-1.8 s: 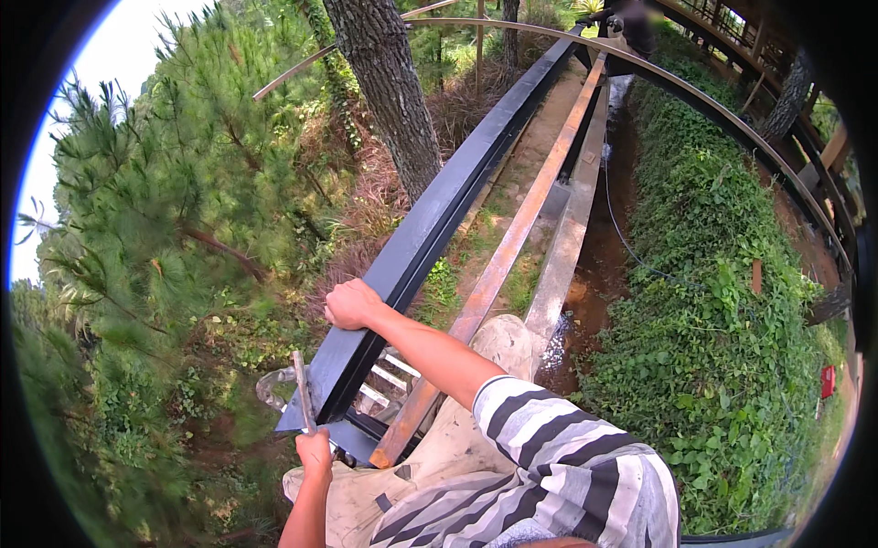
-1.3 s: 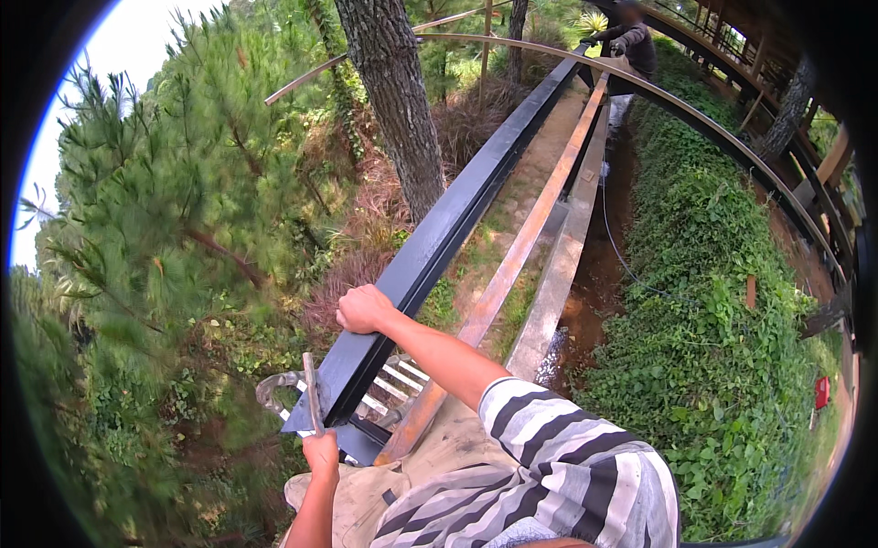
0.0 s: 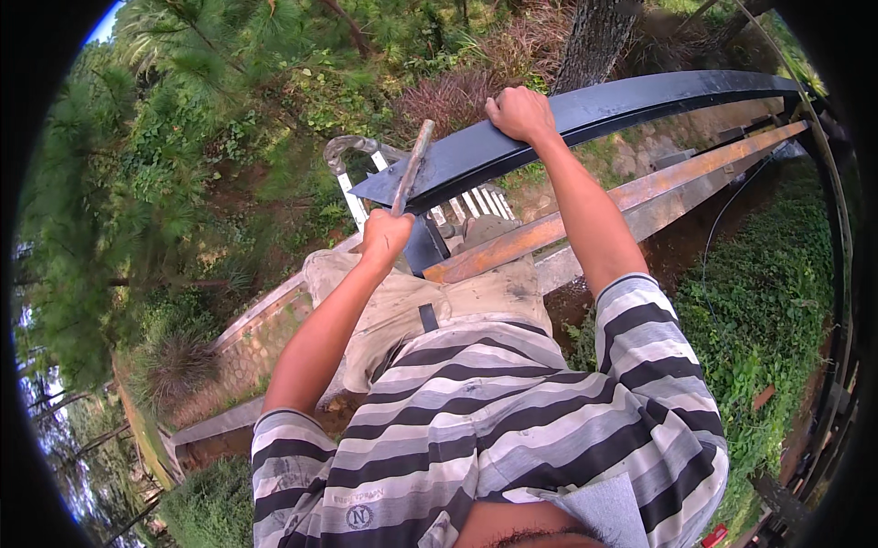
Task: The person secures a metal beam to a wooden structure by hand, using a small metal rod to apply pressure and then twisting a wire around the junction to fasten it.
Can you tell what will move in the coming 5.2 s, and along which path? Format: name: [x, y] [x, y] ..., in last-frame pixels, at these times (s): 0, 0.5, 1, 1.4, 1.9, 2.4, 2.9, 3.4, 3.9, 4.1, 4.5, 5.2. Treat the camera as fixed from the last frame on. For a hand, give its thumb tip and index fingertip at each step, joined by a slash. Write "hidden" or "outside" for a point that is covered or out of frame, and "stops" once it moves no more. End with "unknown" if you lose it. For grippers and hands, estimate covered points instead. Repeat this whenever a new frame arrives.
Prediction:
dark gray steel beam: [604, 110] [617, 106] [625, 101] [625, 101] [628, 106] [609, 109] [595, 112] [590, 113] [601, 109] [595, 112] [601, 111] [603, 109]

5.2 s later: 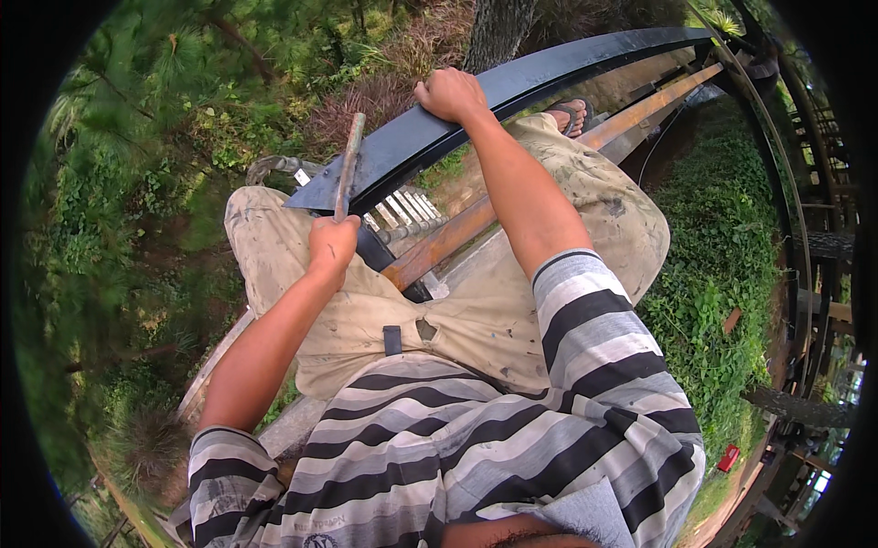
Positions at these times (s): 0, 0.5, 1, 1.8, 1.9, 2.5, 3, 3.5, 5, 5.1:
dark gray steel beam: [528, 79] [531, 76] [519, 78] [502, 86] [503, 87] [509, 82] [503, 88] [504, 84] stops
short rusty metal rod: [350, 167] [355, 170] [354, 176] [360, 200] [358, 198] [334, 187] [342, 192] [351, 193] stops
left hand: [354, 219]/[349, 238] [358, 220]/[351, 240] [358, 230]/[350, 250] [361, 247]/[355, 269] [360, 248]/[354, 269] [341, 237]/[334, 260] [347, 244]/[340, 268] [352, 244]/[345, 267] stops

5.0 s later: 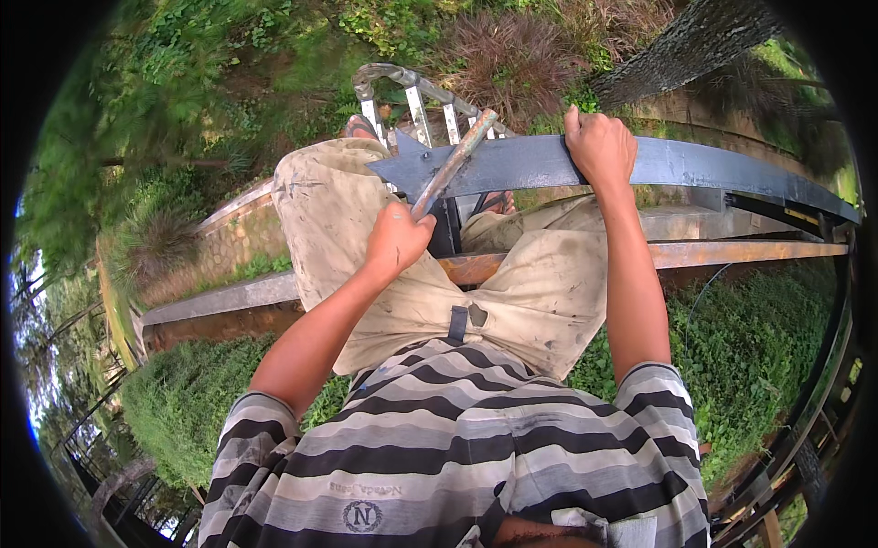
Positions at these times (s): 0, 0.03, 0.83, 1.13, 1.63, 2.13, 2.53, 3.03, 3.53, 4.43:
dark gray steel beam: [665, 163] [667, 162] [667, 159] [673, 163] [682, 165] [702, 170] [672, 164] [667, 164] [665, 166] [671, 172]
left hand: [426, 219]/[411, 233] [426, 218]/[410, 232] [432, 219]/[414, 230] [440, 224]/[424, 233] [447, 226]/[423, 244] [435, 225]/[415, 240] [436, 227]/[415, 246] [443, 223]/[430, 233] [430, 222]/[412, 232] [446, 207]/[436, 211]
right hand: [571, 109]/[584, 132] [571, 108]/[584, 132] [572, 105]/[584, 127] [578, 111]/[591, 133] [579, 119]/[592, 147] [573, 117]/[588, 150] [577, 118]/[592, 145] [578, 111]/[595, 134] [569, 111]/[586, 134] [577, 100]/[596, 113]

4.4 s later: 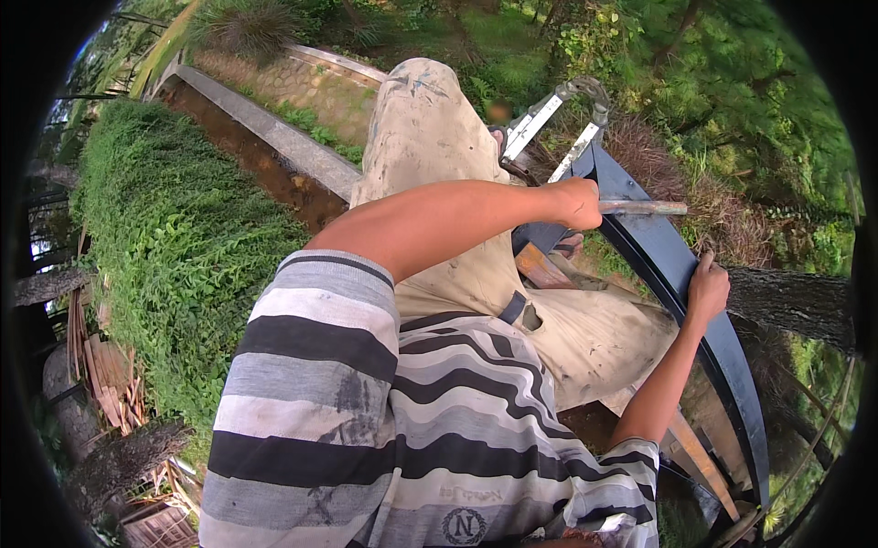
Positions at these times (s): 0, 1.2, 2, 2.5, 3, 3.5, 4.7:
dark gray steel beam: [716, 342] [729, 343] [734, 348] [730, 355] [729, 363] [732, 357] [732, 346]
short rusty metal rod: [639, 207] [627, 230] [606, 211] [612, 196] [618, 189] [603, 195] [592, 209]
left hand: [593, 219]/[576, 214] [578, 239]/[557, 237] [556, 227]/[544, 224] [573, 215]/[561, 211] [576, 206]/[563, 199] [566, 218]/[557, 204] [555, 228]/[550, 219]
right hand: [710, 251]/[706, 269] [705, 265]/[696, 288] [697, 256]/[684, 283] [699, 251]/[685, 275] [701, 250]/[687, 267] [698, 253]/[685, 274] [693, 256]/[684, 281]

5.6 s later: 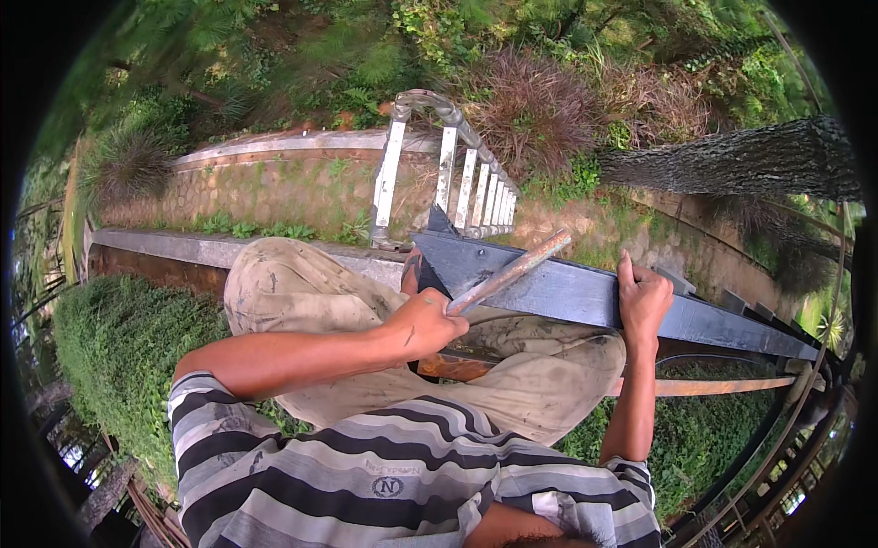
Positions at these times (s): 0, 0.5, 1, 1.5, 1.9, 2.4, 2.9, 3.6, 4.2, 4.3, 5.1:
dark gray steel beam: [686, 321] [695, 276] [669, 271] [659, 271] [663, 274] [662, 278] stops
short rusty metal rod: [509, 273] [520, 202] [507, 216] [502, 219] [506, 224] [506, 229] [501, 222] [505, 220] [480, 241] stops
left hand: [461, 322]/[439, 335] [476, 258]/[457, 258] [471, 260]/[452, 257] [466, 268]/[451, 263] [468, 266]/[457, 264] [465, 267]/[451, 261] [460, 260]/[445, 255] [497, 235]/[485, 225] [558, 206]/[539, 210] stops
right hand: [625, 253]/[631, 280] [627, 192]/[634, 213] [609, 203]/[613, 224] [603, 204]/[607, 230] [607, 207]/[611, 232] [609, 213]/[612, 234] [602, 211]/[604, 230] [596, 210]/[600, 228] [598, 211]/[608, 233] stops

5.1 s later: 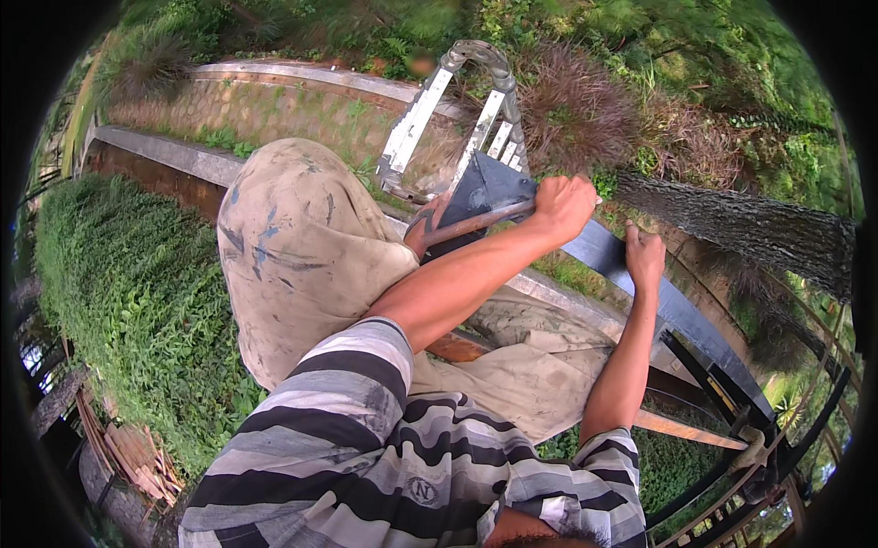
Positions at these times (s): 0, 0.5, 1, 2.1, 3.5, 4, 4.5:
short rusty metal rod: [505, 214] [506, 219] [483, 210] [491, 199] [510, 220] [516, 224] [524, 227]
left hand: [599, 199]/[576, 198] [587, 199]/[582, 198] [576, 191]/[559, 187] [569, 189]/[556, 177] [584, 197]/[582, 201] [588, 202]/[586, 205] [592, 203]/[591, 204]
right hand: [631, 223]/[634, 248] [631, 223]/[638, 252] [615, 218]/[618, 237] [608, 222]/[610, 235] [619, 218]/[624, 239] [621, 222]/[626, 241] [622, 221]/[629, 248]

